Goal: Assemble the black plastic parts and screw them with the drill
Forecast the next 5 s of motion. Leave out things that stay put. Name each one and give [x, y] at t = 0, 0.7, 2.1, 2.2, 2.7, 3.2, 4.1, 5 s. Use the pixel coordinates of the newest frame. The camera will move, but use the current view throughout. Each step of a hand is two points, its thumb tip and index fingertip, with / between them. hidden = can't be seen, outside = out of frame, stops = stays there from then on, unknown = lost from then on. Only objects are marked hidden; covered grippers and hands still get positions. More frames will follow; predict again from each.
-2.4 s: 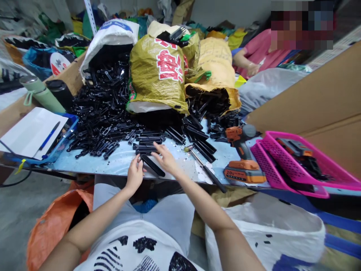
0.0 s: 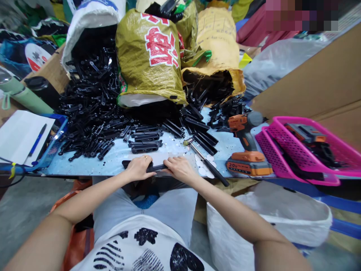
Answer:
black plastic channel piece: [137, 163] [148, 162] [148, 161] [148, 161] [149, 162] [149, 163] [147, 161] [151, 167]
long black plastic channel piece: [160, 167] [168, 167] [168, 167] [168, 167] [168, 167] [165, 170] [169, 164] [179, 171]
left hand: [157, 175]/[152, 164] [160, 127]/[163, 126] [133, 158]/[131, 154] [132, 159]/[131, 155] [136, 160]/[138, 154] [134, 162]/[138, 158] [160, 172]/[157, 160] [151, 159]/[143, 161]
right hand: [163, 169]/[167, 165] [181, 144]/[180, 142] [165, 158]/[167, 157] [163, 159]/[165, 159] [160, 163]/[160, 165] [163, 171]/[158, 161] [166, 170]/[160, 159] [154, 176]/[160, 162]

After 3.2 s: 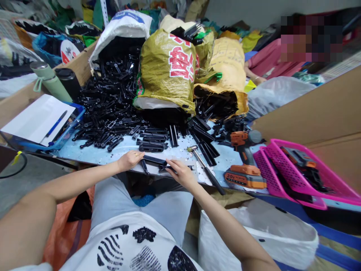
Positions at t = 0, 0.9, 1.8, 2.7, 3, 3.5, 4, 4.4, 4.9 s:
small hammer with black grip: [205, 169] [205, 169] [205, 169] [195, 162] [197, 160] [209, 160] stops
black plastic channel piece: [155, 160] [153, 159] [156, 164] [148, 160] [148, 159] [149, 166] [160, 216] [152, 155] hidden
long black plastic channel piece: [168, 170] [172, 165] [183, 171] [173, 166] [173, 166] [170, 171] [179, 239] hidden hidden
left hand: [143, 156]/[146, 154] [164, 170]/[164, 159] [159, 156]/[150, 158] [150, 162]/[156, 156] [150, 161]/[155, 155] [154, 166]/[145, 164] [157, 220]/[169, 196] [162, 162]/[160, 145] [160, 155]/[160, 140]
right hand: [168, 169]/[165, 159] [170, 170]/[166, 159] [161, 172]/[167, 160] [194, 169]/[191, 176] [200, 167]/[197, 175] [170, 177]/[177, 173] [149, 188]/[148, 178] [154, 132]/[153, 124] [152, 124]/[151, 120]

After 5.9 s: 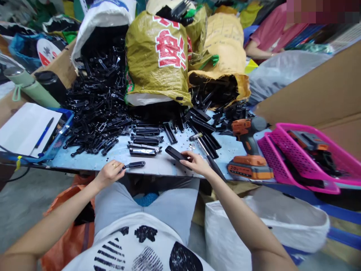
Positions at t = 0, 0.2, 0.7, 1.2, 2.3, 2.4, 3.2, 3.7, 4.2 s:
narrow black plastic link: [134, 165] [133, 165] [143, 160] [150, 158] [144, 161] hidden hidden hidden hidden
black plastic channel piece: [178, 156] [177, 163] [176, 149] [168, 160] [155, 169] [155, 168] [145, 164] stops
long black plastic channel piece: hidden hidden hidden hidden [203, 113] [199, 119] [170, 176] [171, 174] [170, 168]
left hand: [124, 168]/[125, 166] [132, 169]/[130, 160] [143, 162]/[145, 155] [152, 161]/[154, 153] [149, 171]/[154, 159] [153, 173]/[165, 167] [161, 170]/[162, 163] [163, 178]/[160, 163] [164, 176]/[160, 165]
right hand: [181, 160]/[180, 155] [178, 165]/[177, 158] [172, 154]/[177, 142] [167, 156]/[166, 146] [204, 121]/[208, 117] [213, 117]/[220, 115] [173, 182]/[176, 176] [173, 177]/[177, 172] [174, 172]/[177, 167]

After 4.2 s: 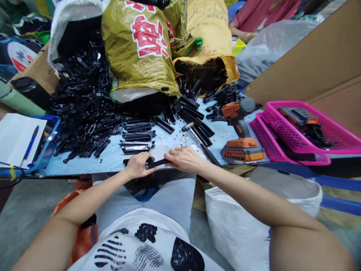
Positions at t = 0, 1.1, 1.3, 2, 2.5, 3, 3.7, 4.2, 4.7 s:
black plastic channel piece: [138, 161] [149, 160] [149, 160] [146, 160] [146, 158] [148, 159] [147, 160] [148, 159] [146, 179]
long black plastic channel piece: [161, 162] [169, 163] [169, 163] [169, 163] [169, 163] [162, 168] [174, 166] [162, 167] [161, 180]
left hand: [157, 171]/[153, 160] [169, 124]/[168, 122] [172, 126]/[172, 125] [138, 139]/[137, 139] [134, 154]/[133, 152] [133, 154]/[130, 154] [138, 168]/[136, 173] [144, 172]/[144, 163] [143, 176]/[140, 178]
right hand: [167, 165]/[170, 159] [180, 118]/[178, 118] [181, 125]/[180, 122] [164, 156]/[162, 160] [161, 159]/[159, 160] [160, 164]/[156, 159] [131, 164]/[125, 155] [154, 170]/[156, 153] [164, 191]/[172, 182]

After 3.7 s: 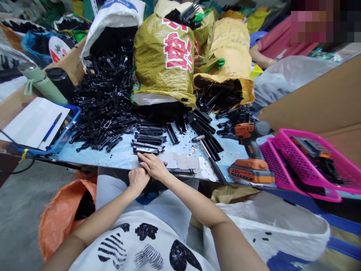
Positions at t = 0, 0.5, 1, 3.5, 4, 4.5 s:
orange cordless drill: [252, 151] [252, 151] [252, 151] hidden [167, 116] [161, 122]
black plastic channel piece: [153, 163] [155, 162] [152, 181] hidden hidden hidden
long black plastic channel piece: [182, 173] [169, 172] [170, 184] hidden hidden hidden
left hand: [146, 168]/[143, 173] [152, 173]/[153, 165] [156, 177]/[150, 179] [170, 143]/[163, 131] [169, 145]/[162, 133] [165, 160]/[157, 144]
right hand: [142, 163]/[137, 154] [163, 174]/[167, 158] [175, 195]/[182, 188] unknown

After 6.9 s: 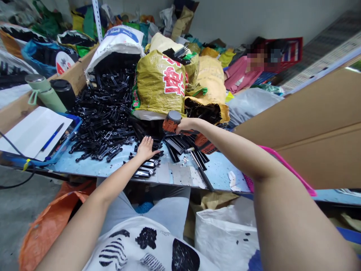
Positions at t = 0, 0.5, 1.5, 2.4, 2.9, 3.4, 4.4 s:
orange cordless drill: [187, 129] [183, 126] [178, 146] [179, 164] [220, 173] [225, 171] [234, 166]
left hand: [160, 151]/[154, 140] [157, 152]/[153, 142] [151, 177]/[148, 160] [150, 177]/[148, 162] [152, 176]/[152, 165] [156, 174]/[151, 173] [138, 181]/[142, 188]
right hand: [175, 135]/[177, 133] [170, 134]/[175, 131] [172, 152]/[170, 150] [170, 174]/[170, 169] [200, 169]/[197, 164] unknown

